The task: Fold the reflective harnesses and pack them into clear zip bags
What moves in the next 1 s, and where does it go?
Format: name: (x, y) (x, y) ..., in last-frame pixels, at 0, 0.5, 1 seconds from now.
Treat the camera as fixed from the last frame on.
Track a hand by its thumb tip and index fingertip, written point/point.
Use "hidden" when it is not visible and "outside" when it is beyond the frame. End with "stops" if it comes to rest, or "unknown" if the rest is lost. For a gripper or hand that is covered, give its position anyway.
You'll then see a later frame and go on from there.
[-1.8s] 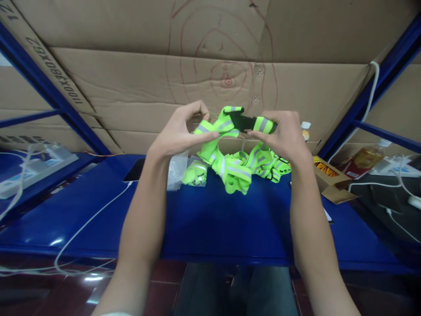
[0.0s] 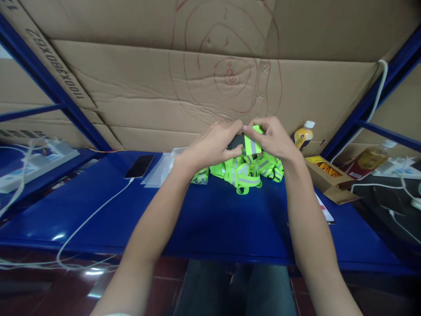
neon green reflective harness with black buckle: (242, 162) (246, 162) (251, 164)
left hand: (239, 146)/(240, 140) (250, 153)/(246, 140) (226, 112)/(229, 116)
right hand: (235, 130)/(248, 140) (242, 127)/(257, 141) (324, 81)/(299, 122)

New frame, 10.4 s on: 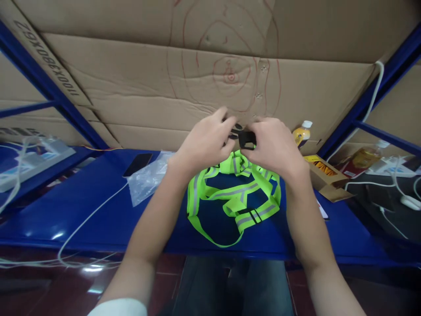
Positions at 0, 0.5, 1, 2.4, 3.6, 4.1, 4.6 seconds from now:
neon green reflective harness with black buckle: (233, 189) (233, 190) (234, 193) (236, 183) (228, 166) (236, 165) (236, 161)
left hand: (228, 138)/(238, 129) (229, 140)/(240, 114) (234, 144)/(245, 103) (241, 132)/(233, 130) (237, 146)/(236, 129) (246, 144)/(240, 132) (232, 113)/(236, 136)
right hand: (246, 146)/(251, 146) (249, 142)/(248, 140) (242, 145)/(239, 139) (240, 144)/(230, 121) (239, 151)/(237, 128) unknown

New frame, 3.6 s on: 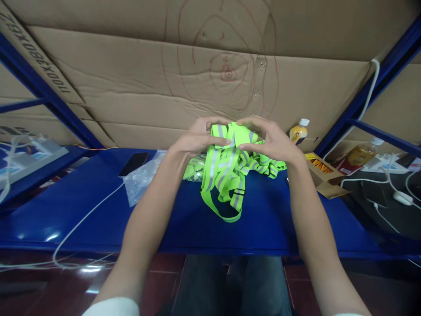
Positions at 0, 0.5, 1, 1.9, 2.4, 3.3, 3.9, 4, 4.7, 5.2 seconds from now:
neon green reflective harness with black buckle: (226, 165) (234, 164) (234, 160) (232, 160) (230, 173) (227, 172) (227, 177) (229, 177) (240, 182) (241, 175)
left hand: (235, 145)/(233, 127) (244, 142)/(238, 130) (229, 111)/(233, 135) (243, 146)/(235, 138) (230, 160)/(225, 157) unknown

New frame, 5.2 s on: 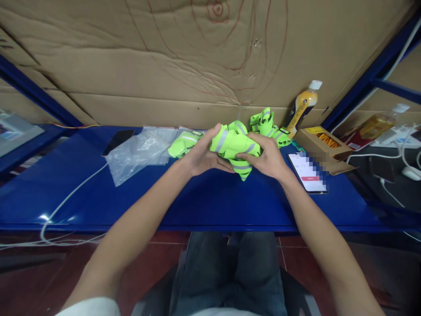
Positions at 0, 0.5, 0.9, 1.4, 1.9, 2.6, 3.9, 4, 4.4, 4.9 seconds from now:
neon green reflective harness with black buckle: (236, 149) (227, 151) (234, 153) (232, 156) (233, 159) (234, 151) (232, 151) (231, 151) (228, 152) (239, 148)
left hand: (225, 126)/(236, 147) (233, 156)/(229, 142) (237, 157)/(237, 138) (228, 136)/(228, 144) (234, 147)/(232, 150) (233, 146)/(236, 145) (236, 139)/(229, 138) (239, 142)/(230, 141) (228, 139)/(225, 134) (205, 120)/(218, 123)
right hand: (234, 157)/(239, 148) (229, 161)/(229, 139) (234, 158)/(237, 141) (241, 145)/(234, 146) (241, 138)/(236, 147) (240, 135)/(234, 147) (242, 137)/(240, 137) (241, 139)/(240, 139) (229, 146)/(232, 139) (240, 137)/(245, 131)

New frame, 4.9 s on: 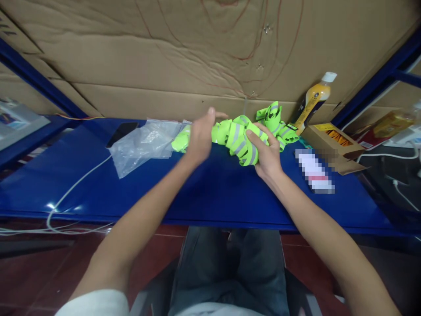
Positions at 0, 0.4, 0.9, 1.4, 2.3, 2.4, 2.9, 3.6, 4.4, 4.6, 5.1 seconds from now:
neon green reflective harness with black buckle: (245, 143) (251, 139) (246, 143) (252, 145) (242, 148) (244, 150) (242, 153) (237, 152) (233, 153) (229, 154) (230, 159)
crinkled clear zip bag: (141, 147) (150, 144) (204, 133) (211, 143) (209, 149) (210, 151) (206, 156) (205, 153) (209, 148) (209, 151) (208, 153)
left hand: (211, 111)/(224, 116) (166, 146)/(153, 117) (222, 155)/(230, 114) (227, 158)/(237, 126) (233, 164)/(238, 121) (233, 165)/(239, 125) (237, 166)/(242, 131) (232, 166)/(236, 128) (225, 162)/(234, 128) (220, 163)/(227, 138) (222, 163)/(235, 143)
right hand: (246, 131)/(251, 125) (253, 129)/(259, 124) (247, 133)/(251, 125) (250, 131)/(255, 125) (239, 141)/(244, 135) (238, 145)/(244, 138) (235, 150)/(244, 140) (234, 157)/(238, 136) (230, 154)/(228, 143) (228, 155)/(227, 152) (228, 158)/(226, 150)

